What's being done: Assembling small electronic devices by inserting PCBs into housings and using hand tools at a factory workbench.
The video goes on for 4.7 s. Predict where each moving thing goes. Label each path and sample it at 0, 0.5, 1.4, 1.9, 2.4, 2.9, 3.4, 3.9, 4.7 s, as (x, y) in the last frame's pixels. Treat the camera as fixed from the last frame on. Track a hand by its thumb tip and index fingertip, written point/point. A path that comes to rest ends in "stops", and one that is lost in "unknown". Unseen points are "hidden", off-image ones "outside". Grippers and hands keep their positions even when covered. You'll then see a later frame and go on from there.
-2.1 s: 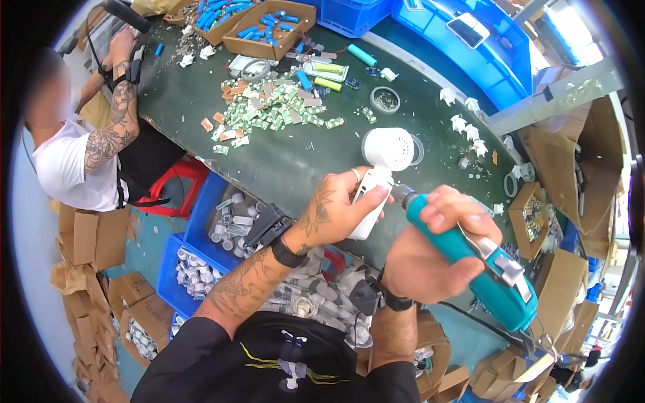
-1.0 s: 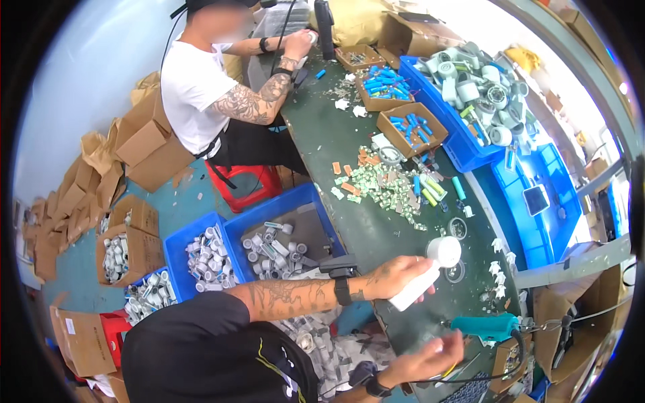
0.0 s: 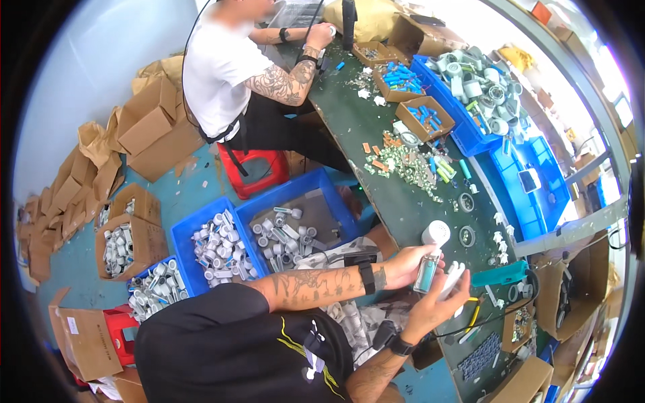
round white fan head: (436, 234) (431, 231) (422, 242) (438, 270) (435, 282) (437, 287) (435, 286) (435, 256) (440, 252)
white handle housing with teal battery: (426, 273) (407, 271) (396, 277) (408, 274) (396, 274) (407, 277) (406, 278) (395, 268) (399, 269)
white forked handle cover: (451, 280) (446, 266) (447, 274) (448, 268) stops
left hand: (433, 246)/(442, 257) (419, 245)/(427, 260) (411, 263)/(418, 266) (408, 287)/(414, 270) (399, 284)/(406, 262) (399, 287)/(409, 264) (398, 286)/(408, 264) (407, 276)/(404, 261) (404, 274)/(405, 260)
right hand: (442, 277)/(466, 271) (439, 269)/(458, 261) (438, 276)/(453, 269) (427, 280)/(453, 265) (416, 289)/(456, 273) (419, 298)/(463, 288) (412, 298)/(459, 284) (422, 259)/(449, 245) (436, 250)/(459, 243)

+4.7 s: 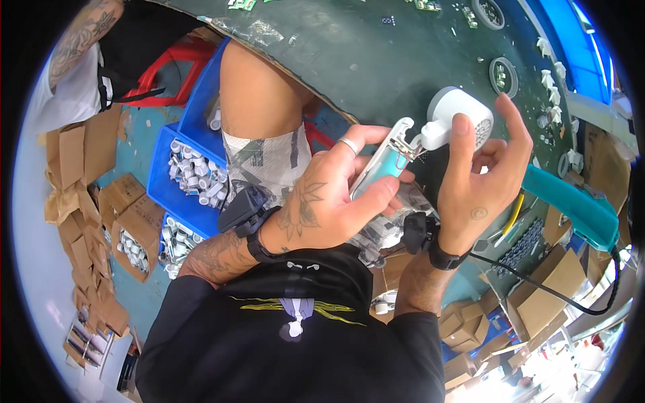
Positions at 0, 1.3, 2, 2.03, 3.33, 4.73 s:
white handle housing with teal battery: (382, 167) (383, 166) (362, 155) (365, 155) (367, 147) (361, 140)
small green circuit board: (405, 149) hidden (377, 138) (380, 139) (393, 135) (392, 136)
left hand: (391, 182)/(391, 138) (385, 181)/(392, 131) (381, 169)/(383, 135) (378, 166)/(380, 134) (393, 152)/(391, 132) (390, 152)/(388, 135)
right hand: (452, 118)/(497, 101) (401, 163)/(414, 158) (431, 179)/(447, 175) (445, 188)/(462, 187) (453, 217)/(460, 185) (457, 158)/(465, 152)

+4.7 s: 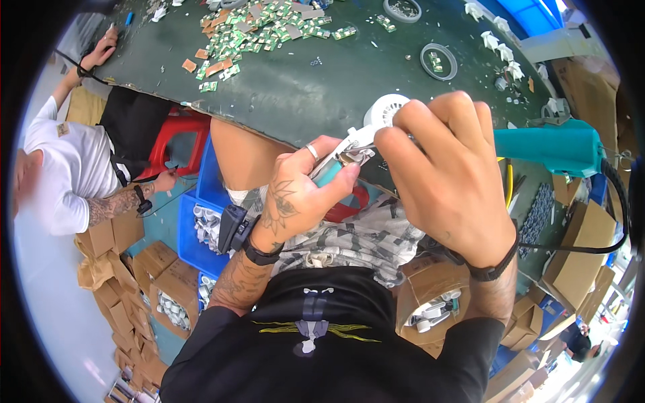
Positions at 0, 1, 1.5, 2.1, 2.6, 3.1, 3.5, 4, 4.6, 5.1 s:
round white fan head: (388, 116) (397, 120) (400, 109) (394, 73) stops
white handle housing with teal battery: (331, 168) (340, 164) (365, 185) (380, 152) stops
small green-handled screwdriver: hidden (388, 208) (401, 182) (417, 150) (398, 158) (400, 166) (396, 165) (389, 162) stops
small green circuit board: (354, 156) (376, 157) (389, 137) (387, 119) (383, 116) (388, 120) (384, 121) (384, 116) (383, 117) (388, 120)
left hand: (354, 170)/(352, 157) (358, 178)/(351, 143) (360, 170)/(349, 127) (364, 123)/(383, 97) (365, 122)/(371, 90) (368, 126)/(370, 114) (367, 126)/(369, 112) (364, 123)/(372, 107) (365, 125)/(373, 109) (369, 122)/(377, 112)
right hand: (398, 153)/(394, 144) (379, 172)/(390, 165) (400, 143)/(409, 132) (395, 126)/(401, 113) (379, 135)/(394, 118) (388, 134)/(395, 128) (387, 134)/(393, 127) (378, 136)/(390, 125) (379, 134)/(391, 126) (381, 136)/(395, 129)

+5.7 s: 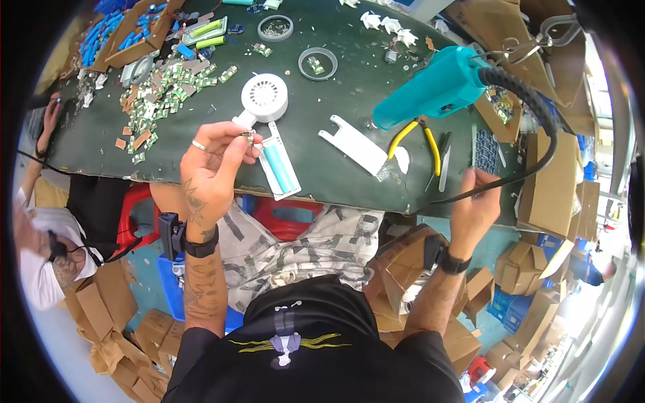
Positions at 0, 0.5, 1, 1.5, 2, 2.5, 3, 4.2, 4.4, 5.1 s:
yellow-handled cutting pliers: (419, 133) (419, 133) (550, 226) (313, 264) (283, 195) (275, 189) (279, 181) (276, 183) (282, 183) (281, 177)
small green circuit board: (249, 137) (250, 136) (265, 134) (252, 135) (260, 139) (256, 141) (256, 140) (255, 144) stops
left hand: (241, 141)/(242, 128) (242, 138)/(249, 124) (256, 135)/(263, 123) (241, 136)/(246, 124) (247, 143)/(251, 127) (243, 145)/(247, 132) (247, 146)/(249, 133) (251, 149)/(247, 144) (249, 150)/(243, 144) (246, 152)/(240, 142)
right hand: (471, 174)/(480, 175) (448, 138)/(456, 138) (550, 198)/(549, 186) (323, 290)/(271, 233) (281, 217)/(278, 175) (275, 213)/(276, 169) (279, 200)/(280, 160) (276, 206)/(281, 158) (278, 206)/(279, 160) (284, 199)/(273, 166)

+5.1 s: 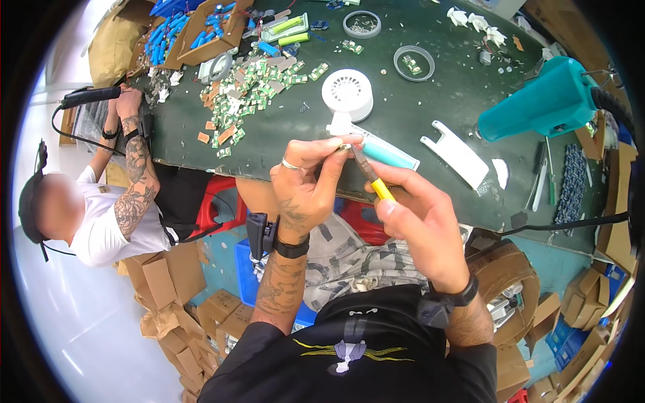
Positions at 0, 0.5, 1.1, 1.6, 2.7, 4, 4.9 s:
yellow-handled cutting pliers: (379, 185) (370, 195) (375, 189) (386, 213) (499, 182) stops
small green circuit board: (345, 147) (346, 147) (342, 147) (335, 139) (324, 130) (329, 126) (297, 122)
left hand: (339, 155)/(333, 144) (343, 153)/(336, 147) (339, 154)/(331, 145) (330, 145)/(321, 130) (318, 131)/(322, 113) (331, 137)/(324, 118) (314, 131)/(308, 117)
right hand: (380, 209)/(369, 172) (366, 218)/(377, 166) (376, 210)/(370, 169) (381, 240)/(387, 188) (442, 234)/(435, 213) (350, 141)/(351, 136) (361, 144)/(362, 144)

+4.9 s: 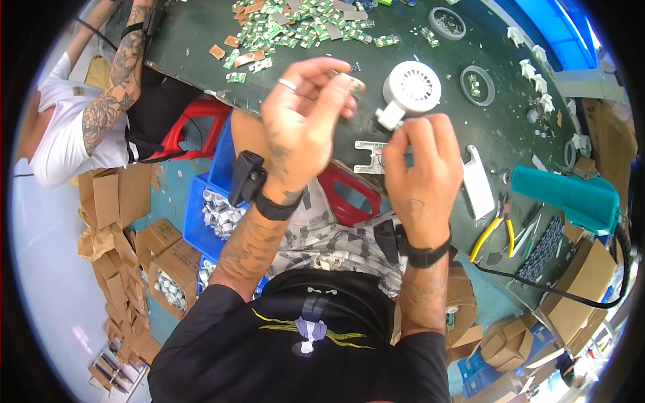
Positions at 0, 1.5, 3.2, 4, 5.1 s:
small green circuit board: (349, 82) (367, 119) hidden hidden hidden
left hand: (361, 99)/(360, 82) (351, 34)/(354, 21) (374, 120)/(381, 101) (372, 121)/(377, 102) (364, 111)/(366, 94)
right hand: (397, 134)/(402, 135) (415, 127)/(419, 122) (403, 131)/(408, 124) stops

